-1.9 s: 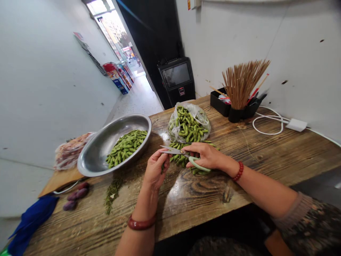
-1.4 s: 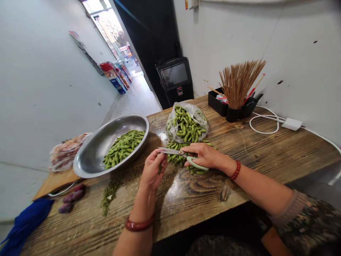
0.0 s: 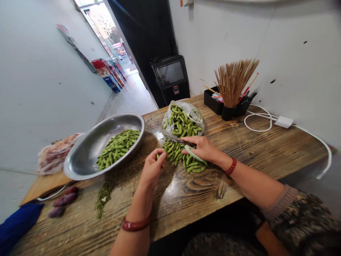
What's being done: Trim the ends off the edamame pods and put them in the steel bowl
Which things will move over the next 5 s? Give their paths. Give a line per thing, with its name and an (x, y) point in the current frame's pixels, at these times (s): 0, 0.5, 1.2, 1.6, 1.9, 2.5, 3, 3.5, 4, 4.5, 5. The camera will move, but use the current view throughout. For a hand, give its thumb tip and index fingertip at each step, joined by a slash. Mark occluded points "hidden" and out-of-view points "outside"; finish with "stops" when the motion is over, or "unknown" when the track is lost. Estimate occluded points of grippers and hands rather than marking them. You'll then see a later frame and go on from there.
scissors with pale green handles: (183, 143) (181, 149) (181, 151) (181, 148) (180, 151) (181, 152) (180, 147) (183, 141) stops
handful of green edamame pods: (159, 157) (158, 159) (159, 157) (156, 158) (155, 162) (156, 161) (156, 162) (110, 131) hidden hidden hidden
left hand: (170, 154)/(168, 154) (164, 152)/(163, 152) (168, 153)/(165, 154) (164, 152)/(161, 152) (161, 152)/(159, 152) (163, 153)/(160, 153) (159, 151)/(157, 154) (123, 126)/(122, 126) (126, 154)/(132, 150) (118, 146)/(115, 137) (141, 143)/(143, 139)
right hand: (182, 153)/(180, 141) (182, 163)/(177, 146) (182, 164)/(177, 148) (181, 161)/(178, 147) (182, 166)/(177, 147) (182, 165)/(177, 148) (181, 159)/(178, 146) (182, 151)/(180, 138) stops

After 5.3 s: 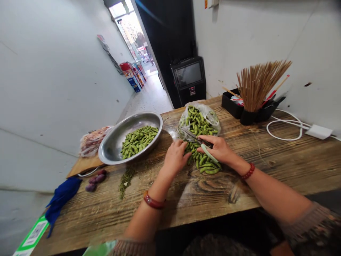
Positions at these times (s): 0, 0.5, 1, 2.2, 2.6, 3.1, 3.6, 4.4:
scissors with pale green handles: (200, 142) (198, 140) (197, 144) (194, 153) (197, 154) (193, 155) (195, 147) (195, 149)
left hand: (190, 153)/(191, 147) (184, 155)/(185, 154) (181, 151)/(181, 150) (183, 151)/(182, 153) (176, 150)/(179, 151) (181, 153)/(181, 153) (176, 152)/(180, 149) (181, 153)/(182, 150)
right hand: (198, 150)/(196, 138) (196, 150)/(196, 137) (195, 155)/(194, 142) (195, 166)/(190, 149) (195, 163)/(191, 150) (195, 170)/(189, 150) (195, 159)/(192, 143) (195, 161)/(191, 145)

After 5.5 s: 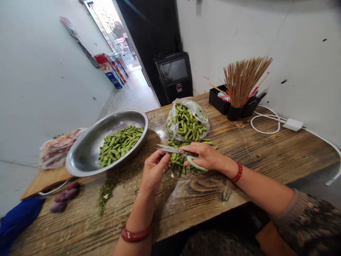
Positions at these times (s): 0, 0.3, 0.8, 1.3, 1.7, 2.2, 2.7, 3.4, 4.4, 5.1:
handful of green edamame pods: (167, 154) (164, 152) (163, 151) (164, 152) (165, 152) (165, 153) (166, 154) (165, 158) (159, 153) (159, 154)
left hand: (170, 155)/(170, 153) (164, 153)/(162, 152) (164, 154)/(160, 152) (165, 154)/(162, 153) (166, 154)/(166, 155) (174, 163)/(177, 163) (169, 156)/(169, 152) (172, 156)/(172, 153) (164, 153)/(162, 153) (164, 154)/(162, 154)

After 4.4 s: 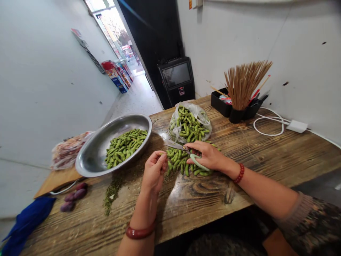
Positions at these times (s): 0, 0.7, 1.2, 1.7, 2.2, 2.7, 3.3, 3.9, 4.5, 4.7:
handful of green edamame pods: (162, 155) (163, 156) (161, 164) (160, 163) (165, 163) (166, 157) (167, 160) (161, 159) (164, 162) (164, 162)
left hand: (167, 155)/(166, 155) (167, 156)/(166, 156) (164, 154)/(162, 155) (167, 161)/(167, 160) (170, 165)/(172, 163) (171, 159)/(169, 157) (176, 160)/(175, 158) (168, 155)/(165, 155) (171, 157)/(168, 156) (171, 157)/(168, 157)
right hand: (188, 164)/(184, 148) (188, 169)/(183, 150) (188, 165)/(183, 151) (188, 160)/(185, 146) (188, 160)/(185, 146) (188, 168)/(183, 149) (188, 171)/(182, 154) (187, 165)/(184, 148) (188, 170)/(182, 152) (188, 168)/(183, 152)

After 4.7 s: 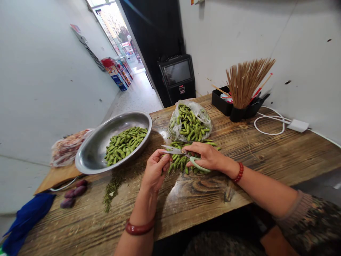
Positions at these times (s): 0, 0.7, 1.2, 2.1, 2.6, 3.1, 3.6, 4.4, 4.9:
handful of green edamame pods: (164, 159) (161, 165) (172, 162) (166, 154) (166, 156) (167, 157) (166, 157) (160, 159) (160, 163)
left hand: (171, 155)/(168, 155) (165, 151)/(164, 157) (178, 164)/(177, 162) (171, 156)/(170, 151) (172, 156)/(171, 153) (173, 157)/(173, 154) (173, 157)/(172, 153) (166, 153)/(163, 152) (165, 153)/(162, 152)
right hand: (188, 166)/(183, 150) (188, 159)/(185, 146) (188, 160)/(184, 146) (188, 159)/(185, 146) (188, 169)/(182, 149) (188, 169)/(182, 152) (188, 169)/(181, 151) (187, 161)/(184, 145) (188, 168)/(183, 149)

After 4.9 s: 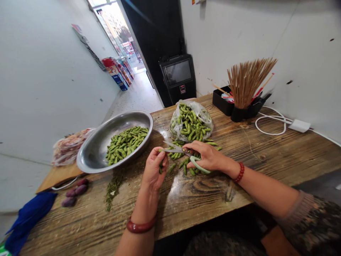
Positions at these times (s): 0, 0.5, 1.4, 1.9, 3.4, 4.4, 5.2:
scissors with pale green handles: (188, 151) (188, 151) (189, 149) (188, 149) (187, 154) (187, 152) (190, 142)
handful of green edamame pods: (161, 162) (165, 162) (164, 162) (168, 162) (163, 159) (162, 160) hidden
left hand: (166, 152)/(163, 152) (170, 153)/(168, 154) (171, 156)/(168, 161) (175, 165)/(173, 165) (175, 156)/(173, 155) (172, 154)/(169, 154) unknown
right hand: (189, 167)/(184, 148) (188, 165)/(184, 149) (189, 161)/(185, 147) (188, 161)/(185, 147) (188, 166)/(183, 151) (188, 167)/(183, 149) (190, 154)/(187, 140)

